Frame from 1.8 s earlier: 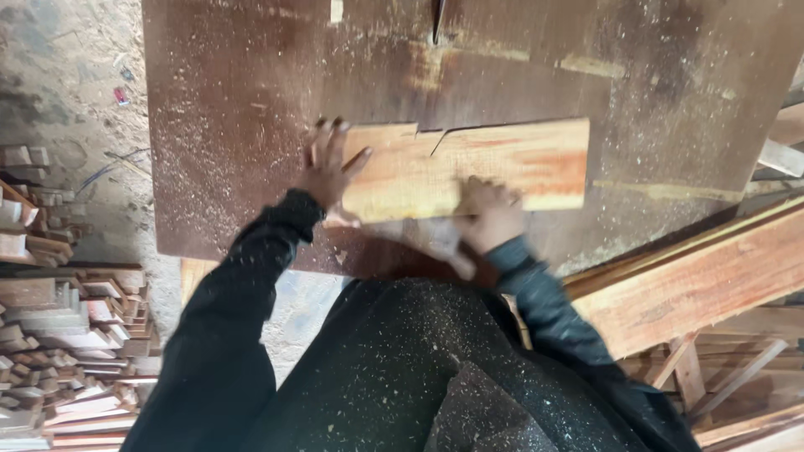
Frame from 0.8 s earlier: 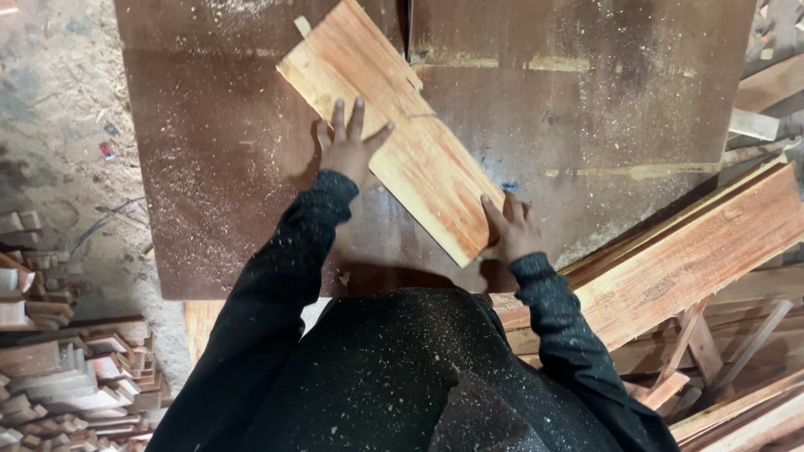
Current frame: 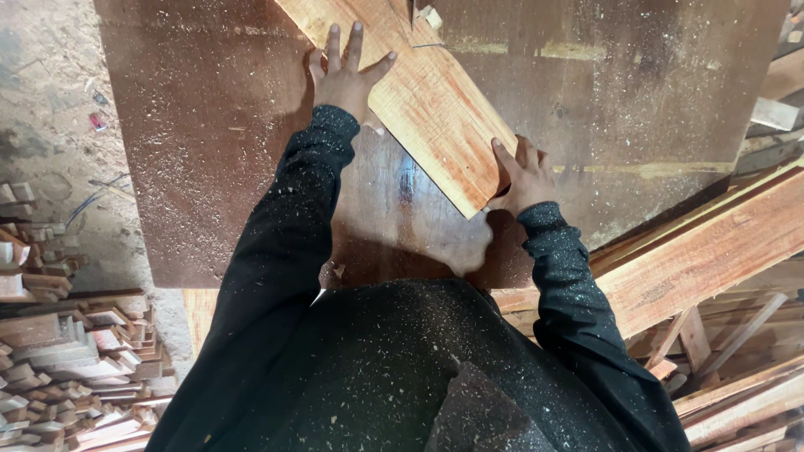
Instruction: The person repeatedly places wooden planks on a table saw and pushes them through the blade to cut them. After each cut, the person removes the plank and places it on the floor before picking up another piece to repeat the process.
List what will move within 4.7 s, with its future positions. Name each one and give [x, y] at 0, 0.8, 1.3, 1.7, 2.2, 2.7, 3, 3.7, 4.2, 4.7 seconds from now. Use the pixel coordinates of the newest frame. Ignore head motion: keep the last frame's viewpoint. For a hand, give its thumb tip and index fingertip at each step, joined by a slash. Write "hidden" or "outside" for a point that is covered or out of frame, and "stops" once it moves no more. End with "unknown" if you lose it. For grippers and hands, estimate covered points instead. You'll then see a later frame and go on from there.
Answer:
pale wooden plank with a notched, curved edge: [400, 75] [382, 86] [277, 167] [229, 89] [239, 32] [259, 64] [287, 95] [313, 78] [308, 46] [307, 53]
left hand: [376, 135]/[392, 53] [343, 142]/[370, 60] [320, 199]/[291, 115] [281, 142]/[302, 48] [290, 95]/outside [307, 115]/[314, 16] [332, 136]/[315, 43] [359, 109]/[329, 25] [352, 74]/outside [352, 91]/[323, 9]
right hand: [488, 212]/[497, 141] [458, 228]/[458, 174] [451, 204]/[460, 175] [472, 194]/[493, 165] [470, 198]/[492, 169] [472, 197]/[493, 167] [472, 197]/[492, 167] [470, 195]/[492, 167] [469, 195]/[491, 165] [471, 201]/[492, 172]

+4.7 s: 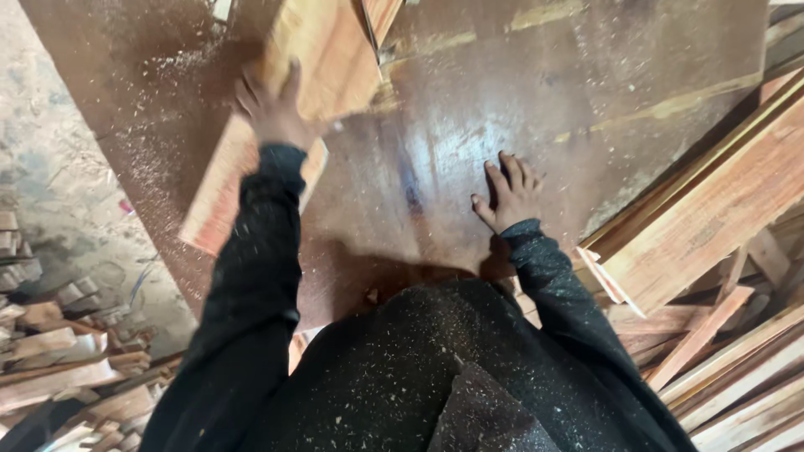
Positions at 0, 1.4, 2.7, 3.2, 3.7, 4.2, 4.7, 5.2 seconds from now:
pale wooden plank with a notched, curved edge: [289, 100] [337, 129] [316, 72] [342, 137] [350, 127] [355, 105] [358, 90] [354, 77]
left hand: [338, 124]/[294, 58] [382, 131]/[325, 77] [359, 63]/[300, 6] [376, 131]/[329, 83] [384, 123]/[332, 78] [389, 100]/[331, 63] [366, 73]/[333, 44] [348, 57]/[325, 28]
right hand: [476, 200]/[490, 166] [477, 191]/[491, 158] [476, 190]/[491, 156] [476, 190]/[491, 158] [478, 190]/[492, 158] [451, 206]/[473, 187] [408, 254]/[398, 207] [409, 234]/[391, 187]

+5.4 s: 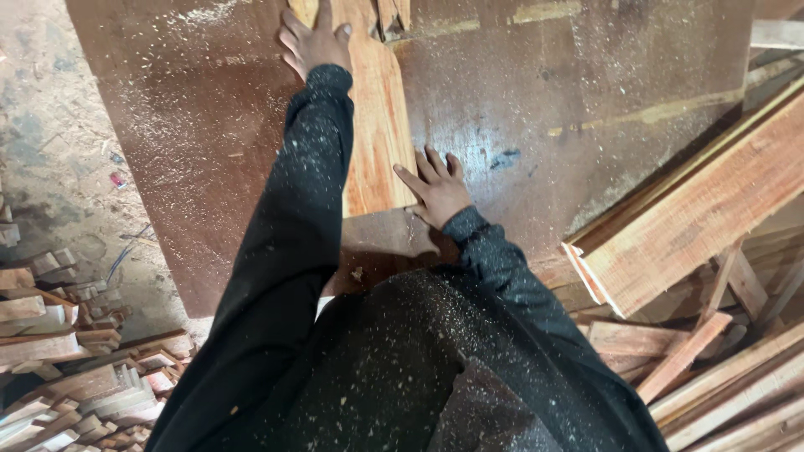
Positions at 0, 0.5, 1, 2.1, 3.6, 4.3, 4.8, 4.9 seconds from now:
pale wooden plank with a notched, curved edge: [352, 48] [371, 112] [374, 122] [374, 117] [383, 111] [549, 109] outside outside
left hand: [344, 29]/outside [371, 99]/[353, 71] [373, 102]/[353, 75] [366, 94]/[343, 70] [431, 230]/[406, 201] [407, 235]/[386, 210] [384, 236]/[346, 213] [394, 241]/[357, 218]
right hand: [406, 216]/[394, 169] [424, 270]/[416, 232] [438, 273]/[431, 233] [466, 243]/[456, 214] [438, 209]/[452, 167] [568, 117]/[611, 91] outside outside

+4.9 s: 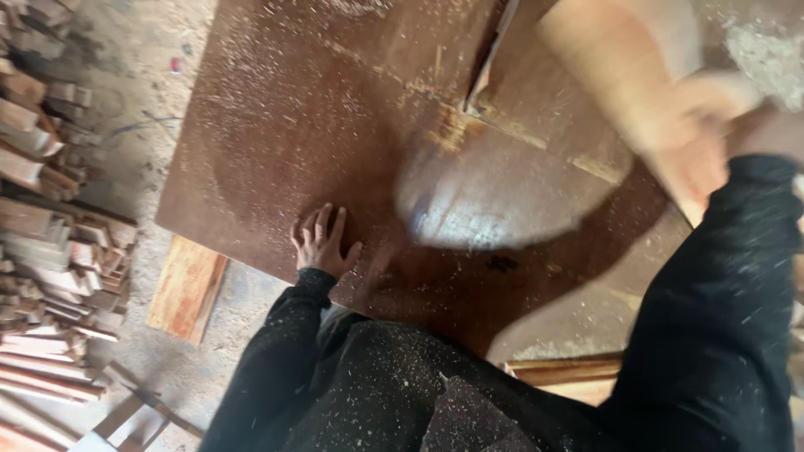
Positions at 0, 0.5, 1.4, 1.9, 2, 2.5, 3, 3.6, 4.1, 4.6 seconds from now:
pale wooden plank with a notched, curved edge: [653, 94] [636, 114] [574, 210] [575, 213] [574, 213] [544, 202] [334, 137] [315, 335] hidden hidden
left hand: [359, 244]/[342, 207] [356, 237]/[339, 201] [402, 292]/[387, 280] [370, 237]/[364, 209] [366, 248]/[368, 222] [350, 114]/[323, 53] [368, 304]/[347, 285] [359, 372]/[365, 368] [116, 346]/[113, 350] [380, 416]/[371, 406]
right hand: [659, 156]/[697, 157] [673, 137]/[705, 147] [592, 221]/[624, 207] [585, 224]/[625, 219] [584, 225]/[624, 222] [568, 214]/[605, 213] [385, 206]/[381, 188] [396, 315]/[402, 321] [426, 332]/[431, 339] [444, 334]/[448, 339]

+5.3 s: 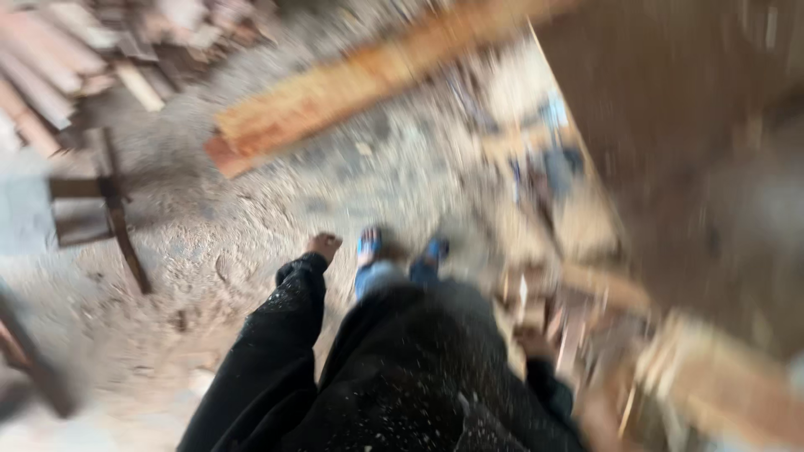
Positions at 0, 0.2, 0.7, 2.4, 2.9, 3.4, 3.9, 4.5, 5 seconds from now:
reddish rectangular wooden plank with a dark knot: [741, 395] [741, 395] [741, 395] [644, 334] [734, 330] [715, 313] [713, 305] [750, 291] [778, 289]
left hand: [348, 234]/[338, 231] [354, 242]/[348, 237] [363, 235]/[361, 233] [635, 216]/[659, 216] [504, 323]/[552, 295] [509, 297]/[565, 282] [509, 299]/[562, 281] [539, 281]/[593, 264] [577, 274]/[627, 258]
right hand: [529, 312]/[508, 316] [585, 364]/[562, 342] outside [456, 369]/[451, 364] [477, 327]/[476, 323] [519, 347]/[582, 340] [517, 346]/[578, 338] [554, 328]/[618, 321] [586, 318]/[651, 311]

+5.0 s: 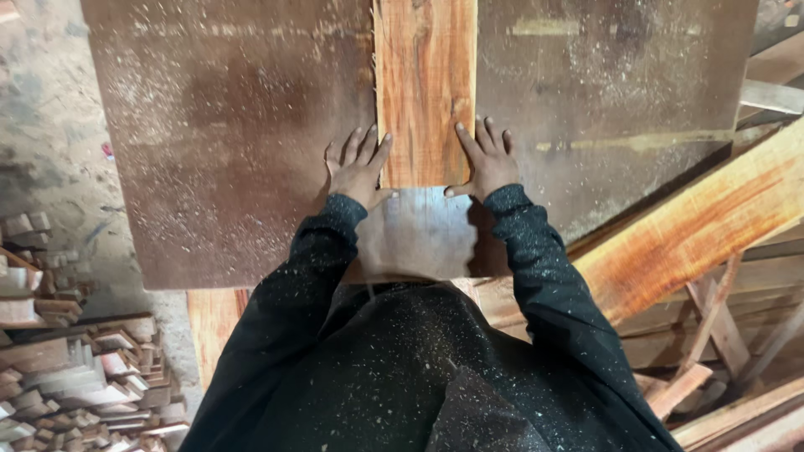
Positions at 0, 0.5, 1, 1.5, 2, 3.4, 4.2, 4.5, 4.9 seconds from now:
reddish rectangular wooden plank with a dark knot: [426, 48] [416, 50] [454, 146] [420, 92] [433, 119] [439, 70] [426, 63] [431, 63] [419, 67]
left hand: [393, 190]/[387, 130] [396, 190]/[382, 127] [323, 214]/[308, 178] [352, 149]/[331, 79] [357, 199]/[328, 137] [406, 214]/[398, 163] [373, 202]/[372, 149] [349, 198]/[354, 151] [324, 189]/[327, 133]
right hand: [445, 194]/[459, 116] [436, 190]/[453, 117] [465, 237]/[445, 195] [406, 157]/[424, 87] [409, 193]/[418, 127] [452, 215]/[461, 154] [419, 211]/[435, 154] [403, 217]/[418, 168] [378, 216]/[391, 170]

